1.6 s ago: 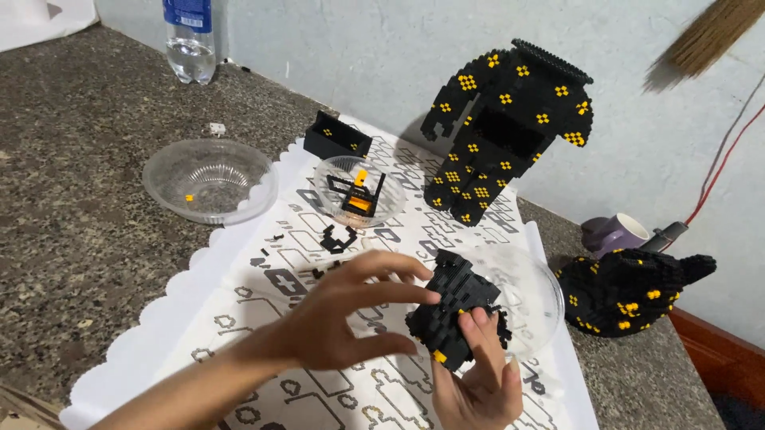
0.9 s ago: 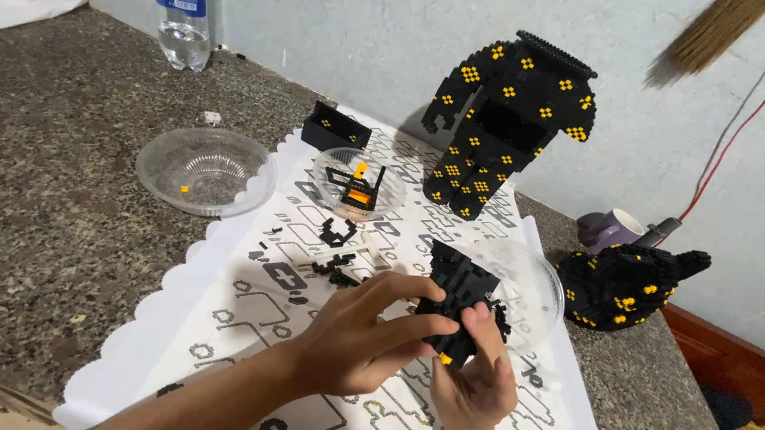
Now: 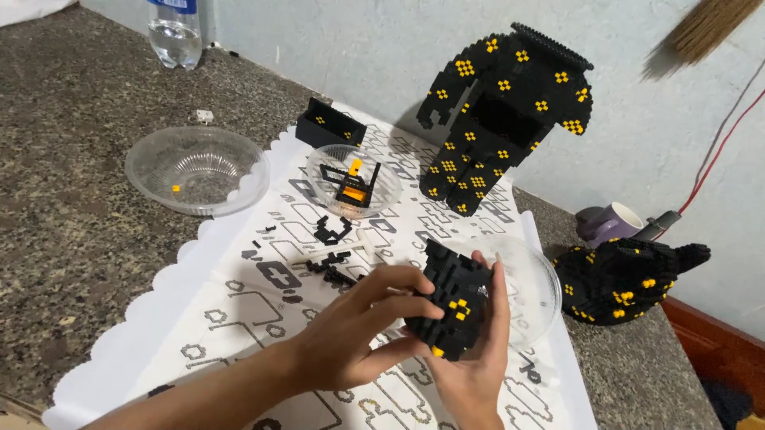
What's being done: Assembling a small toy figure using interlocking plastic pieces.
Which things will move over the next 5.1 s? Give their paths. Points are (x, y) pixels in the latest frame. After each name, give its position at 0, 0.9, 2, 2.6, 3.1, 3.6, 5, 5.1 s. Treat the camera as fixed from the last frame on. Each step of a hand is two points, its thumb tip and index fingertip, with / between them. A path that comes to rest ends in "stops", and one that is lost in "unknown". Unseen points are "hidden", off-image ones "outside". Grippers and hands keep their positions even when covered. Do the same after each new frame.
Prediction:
black and yellow brick arm section: (451, 300) (444, 299) (441, 299) (438, 303) (446, 298) (455, 298) (435, 298) (433, 296)
left hand: (423, 343)/(433, 314) (425, 346)/(422, 320) (412, 331)/(423, 309) (412, 334)/(418, 316) (412, 332)/(425, 312) (424, 343)/(434, 323) (415, 330)/(423, 303) (417, 328)/(425, 300)
right hand: (416, 342)/(498, 266) (405, 341)/(487, 267) (409, 337)/(482, 263) (407, 339)/(472, 264) (410, 335)/(484, 264) (418, 340)/(497, 274) (409, 336)/(470, 261) (401, 324)/(465, 259)

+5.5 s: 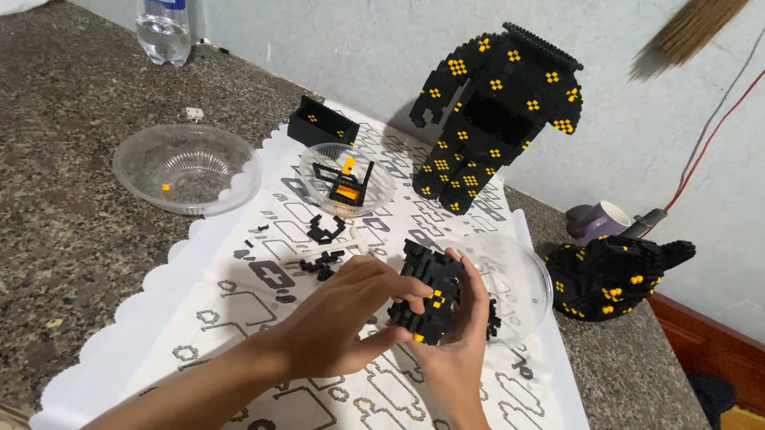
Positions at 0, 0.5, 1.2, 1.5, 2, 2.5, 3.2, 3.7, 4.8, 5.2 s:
left hand: (410, 330)/(423, 294) (409, 328)/(418, 301) (404, 330)/(417, 308) (404, 330)/(420, 310) (431, 367)/(428, 317) (431, 359)/(438, 317) (426, 337)/(419, 316) (432, 348)/(422, 337) (429, 352)/(417, 346) (426, 348)/(415, 338)
right hand: (398, 328)/(461, 257) (398, 325)/(463, 255) (391, 328)/(456, 257) (387, 326)/(459, 258) (396, 350)/(430, 253) (406, 358)/(425, 276) (449, 338)/(433, 271) (455, 349)/(448, 266) (445, 351)/(443, 277) (449, 346)/(440, 272)

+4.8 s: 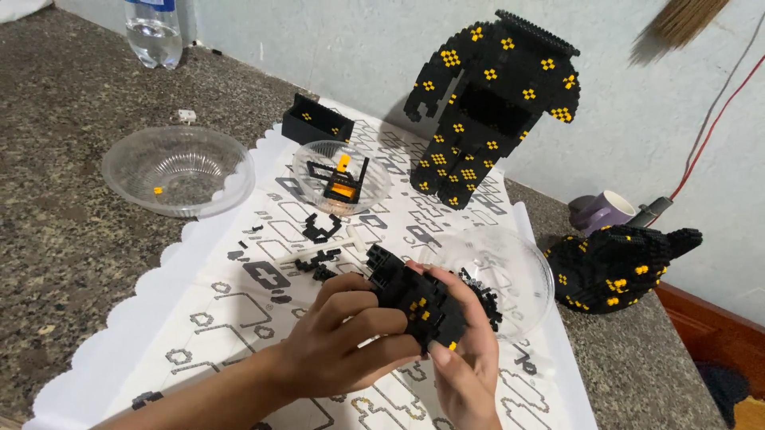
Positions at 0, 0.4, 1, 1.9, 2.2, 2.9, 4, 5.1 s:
black and yellow brick arm section: (416, 300) (416, 295) (405, 287) (416, 279) (415, 278) (423, 273) (423, 266) (415, 273)
left hand: (424, 348)/(411, 343) (421, 344)/(409, 335) (403, 335)/(410, 324) (401, 333)/(411, 317) (401, 332)/(410, 317) (396, 315)/(410, 302) (392, 300)/(400, 275) (395, 301)/(401, 270)
right hand: (438, 346)/(437, 271) (442, 342)/(435, 267) (433, 332)/(435, 266) (431, 318)/(444, 271) (429, 317)/(444, 268) (422, 316)/(454, 262) (407, 313)/(452, 256) (420, 301)/(438, 262)

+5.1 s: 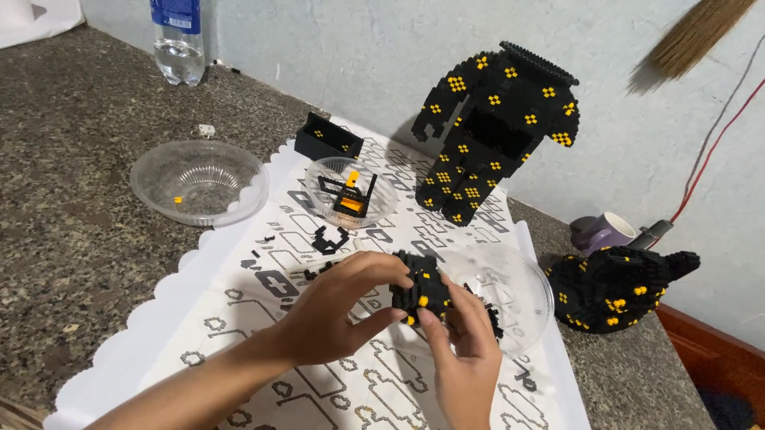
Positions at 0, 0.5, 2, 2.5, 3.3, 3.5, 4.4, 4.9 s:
black and yellow brick arm section: (421, 288) (399, 316) (406, 323) (407, 328) (405, 327) (407, 326) (406, 321) (403, 330)
left hand: (401, 313)/(408, 284) (400, 304)/(413, 284) (402, 335)/(411, 297) (394, 354)/(414, 302) (393, 354)/(414, 303) (396, 352)/(414, 303) (395, 344)/(414, 302) (409, 345)/(419, 304)
right hand: (424, 314)/(442, 277) (426, 302)/(422, 310) (441, 301)/(420, 293) (500, 318)/(494, 297) (477, 304)/(479, 291) (472, 303)/(474, 299) (456, 307)/(453, 301) (440, 307)/(448, 295)

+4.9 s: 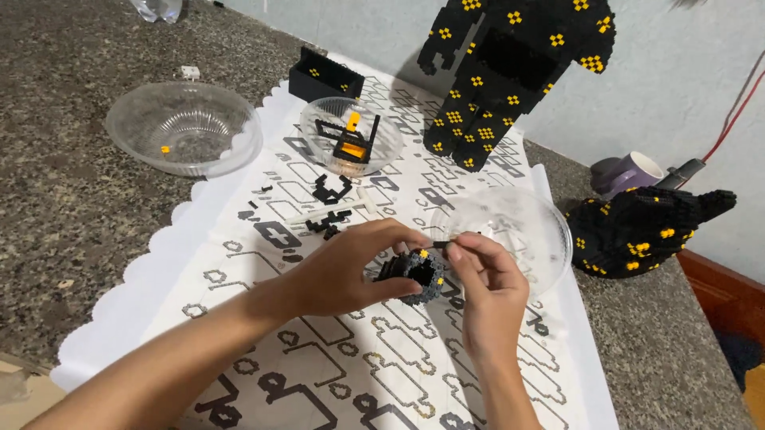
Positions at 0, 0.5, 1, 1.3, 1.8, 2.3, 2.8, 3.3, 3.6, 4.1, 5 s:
black and yellow brick arm section: (412, 275) (407, 280) (407, 280) (413, 276) (411, 278) (407, 269) (405, 266) (405, 293) (411, 311) (414, 332) (422, 281)
small black brick: (439, 245) (426, 246) (416, 254) (413, 250) (408, 243) (403, 237) (400, 237) (413, 244) (414, 253) (423, 271) hidden
left hand: (419, 289)/(429, 247) (419, 255)/(426, 241) (415, 261)/(415, 251) (408, 260)/(404, 257) (412, 267)/(410, 263) (399, 243)/(401, 235) (397, 244)/(401, 235) (403, 246)/(414, 242) (406, 250)/(419, 252) (413, 268)/(424, 269) (394, 217)/(408, 229)
right hand: (451, 251)/(460, 238) (436, 258)/(445, 246) (424, 268)/(425, 232) (412, 285)/(415, 240) (405, 298)/(410, 250) (417, 272)/(419, 228) (427, 257)/(425, 229) (439, 292)/(431, 250) (451, 296)/(430, 259) (450, 308)/(424, 277) (453, 295)/(467, 268)

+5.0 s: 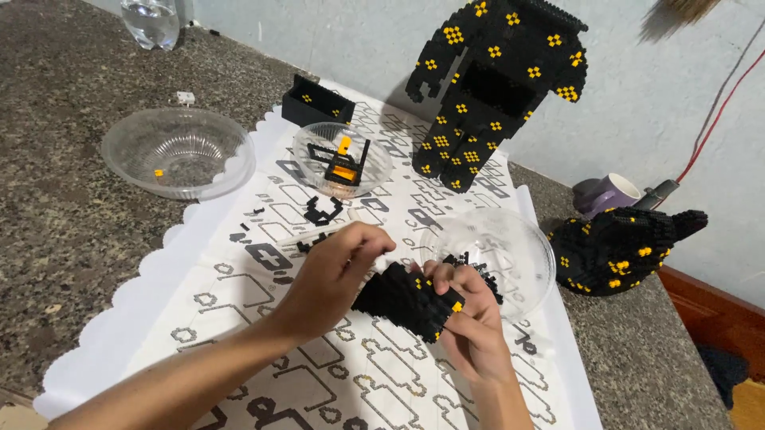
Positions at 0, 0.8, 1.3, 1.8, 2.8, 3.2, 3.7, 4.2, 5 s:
black and yellow brick arm section: (409, 301) (374, 284) (366, 288) (364, 290) (361, 288) (355, 287) (355, 289) (355, 277) (374, 277)
left hand: (382, 240)/(395, 250) (339, 217)/(359, 242) (342, 217)/(355, 248) (345, 217)/(352, 247) (339, 212)/(346, 242) (336, 209)/(339, 242) (336, 216)/(341, 248) (329, 213)/(330, 245) (361, 216)/(371, 222)
right hand: (440, 314)/(453, 288) (400, 325)/(424, 261) (392, 328)/(412, 276) (384, 329)/(410, 261) (389, 320)/(406, 266) (393, 319)/(398, 265) (389, 323)/(397, 265) (392, 306)/(418, 247) (380, 301)/(389, 262)

